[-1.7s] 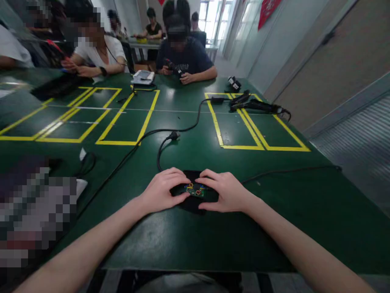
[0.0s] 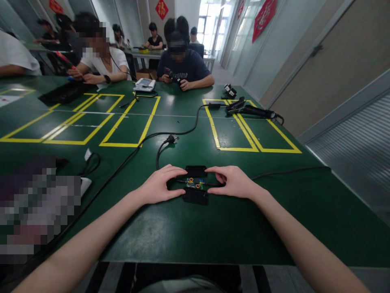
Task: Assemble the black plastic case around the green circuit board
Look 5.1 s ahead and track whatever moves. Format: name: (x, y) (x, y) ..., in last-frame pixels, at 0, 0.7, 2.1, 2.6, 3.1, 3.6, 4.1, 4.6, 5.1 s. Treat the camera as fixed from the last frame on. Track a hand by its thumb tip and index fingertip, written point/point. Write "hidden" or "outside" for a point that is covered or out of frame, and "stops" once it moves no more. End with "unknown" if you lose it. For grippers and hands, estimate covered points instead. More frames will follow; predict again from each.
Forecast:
black plastic case top half: (196, 171) (196, 171) (196, 171) (196, 171) (196, 171) (196, 171) (193, 169) (195, 174) (196, 181)
black plastic case bottom half: (196, 198) (196, 198) (196, 198) (196, 198) (196, 187) (196, 186) (196, 187) (199, 190) (199, 192)
left hand: (184, 191)/(189, 174) (184, 191)/(188, 175) (183, 182)/(180, 187) (181, 182)/(179, 183) (182, 182)/(183, 182) (182, 182)/(186, 183) (186, 189)/(186, 186) (188, 190)/(190, 186) (186, 190)/(191, 174)
right hand: (207, 190)/(204, 174) (203, 197)/(200, 176) (211, 176)/(225, 188) (207, 178)/(212, 182) (207, 180)/(206, 184) (204, 176)/(208, 180) (205, 177)/(196, 170) (206, 176)/(204, 166) (208, 180)/(207, 179)

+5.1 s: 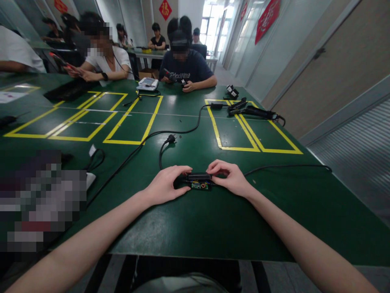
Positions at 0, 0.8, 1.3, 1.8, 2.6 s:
left hand: (188, 188)/(192, 172) (190, 191)/(195, 181) (193, 187)/(193, 178) (197, 190)/(196, 178) (195, 183)/(191, 176)
right hand: (210, 178)/(208, 177) (205, 190)/(205, 185) (203, 187)/(199, 180) (199, 190)/(197, 181) (199, 192)/(194, 173)

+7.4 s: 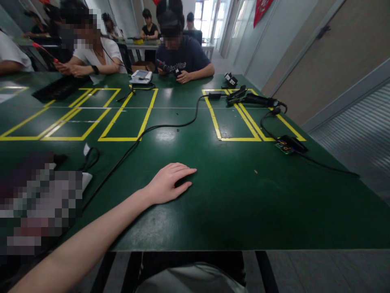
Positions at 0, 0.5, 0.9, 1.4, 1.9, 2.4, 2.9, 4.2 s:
green circuit board with power cord: (284, 147) (283, 145) (249, 156) (198, 172) (193, 186) (193, 187) (193, 184) (193, 171)
black plastic case top half: (295, 143) (291, 141) (252, 151) (197, 164) (197, 172) (196, 165) (195, 154) (195, 154)
black plastic case bottom half: (291, 148) hidden hidden hidden (197, 179) (194, 177) stops
left hand: (191, 183)/(199, 173) (191, 182)/(199, 175) (191, 183)/(198, 177) (187, 180)/(192, 166) (183, 178)/(186, 175) (183, 178)/(175, 186) (187, 196)/(182, 181) (189, 180)/(187, 164)

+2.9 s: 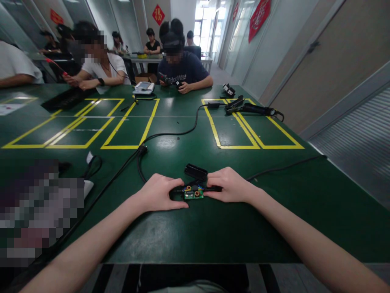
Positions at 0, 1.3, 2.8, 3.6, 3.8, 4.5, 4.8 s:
green circuit board with power cord: (193, 192) (193, 179) (196, 179) (194, 181) stops
black plastic case top half: (196, 172) (196, 172) (196, 172) (196, 172) (196, 172) (194, 164) (195, 173)
left hand: (187, 204)/(182, 189) (189, 188)/(187, 172) (189, 193)/(184, 178) (183, 175)/(185, 174) (182, 174)/(185, 175) (190, 184)/(186, 160) (192, 193)/(194, 167)
right hand: (203, 195)/(210, 191) (200, 185)/(198, 174) (208, 173)/(213, 180) (205, 172)/(210, 180) (205, 172)/(203, 173) (204, 173)/(197, 166) (204, 174)/(200, 170)

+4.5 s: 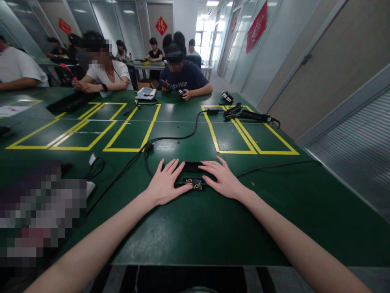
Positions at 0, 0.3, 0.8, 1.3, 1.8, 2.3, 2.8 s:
black plastic case top half: (193, 167) (193, 176) (196, 182) stops
left hand: (189, 187)/(185, 164) (191, 196)/(193, 171) (190, 193)/(190, 188) (190, 194)/(196, 177) (190, 193)/(195, 180) (190, 194)/(196, 175) (191, 193)/(195, 174)
right hand: (203, 176)/(196, 169) (203, 177)/(199, 173) (198, 190)/(194, 181) (202, 187)/(199, 184) (212, 167)/(227, 178) unknown

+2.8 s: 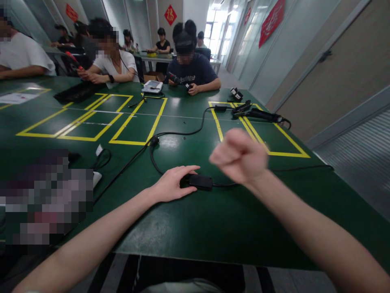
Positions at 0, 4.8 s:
black plastic case bottom half: (200, 188) (259, 153)
left hand: (195, 190)/(200, 171) (192, 182)/(195, 181)

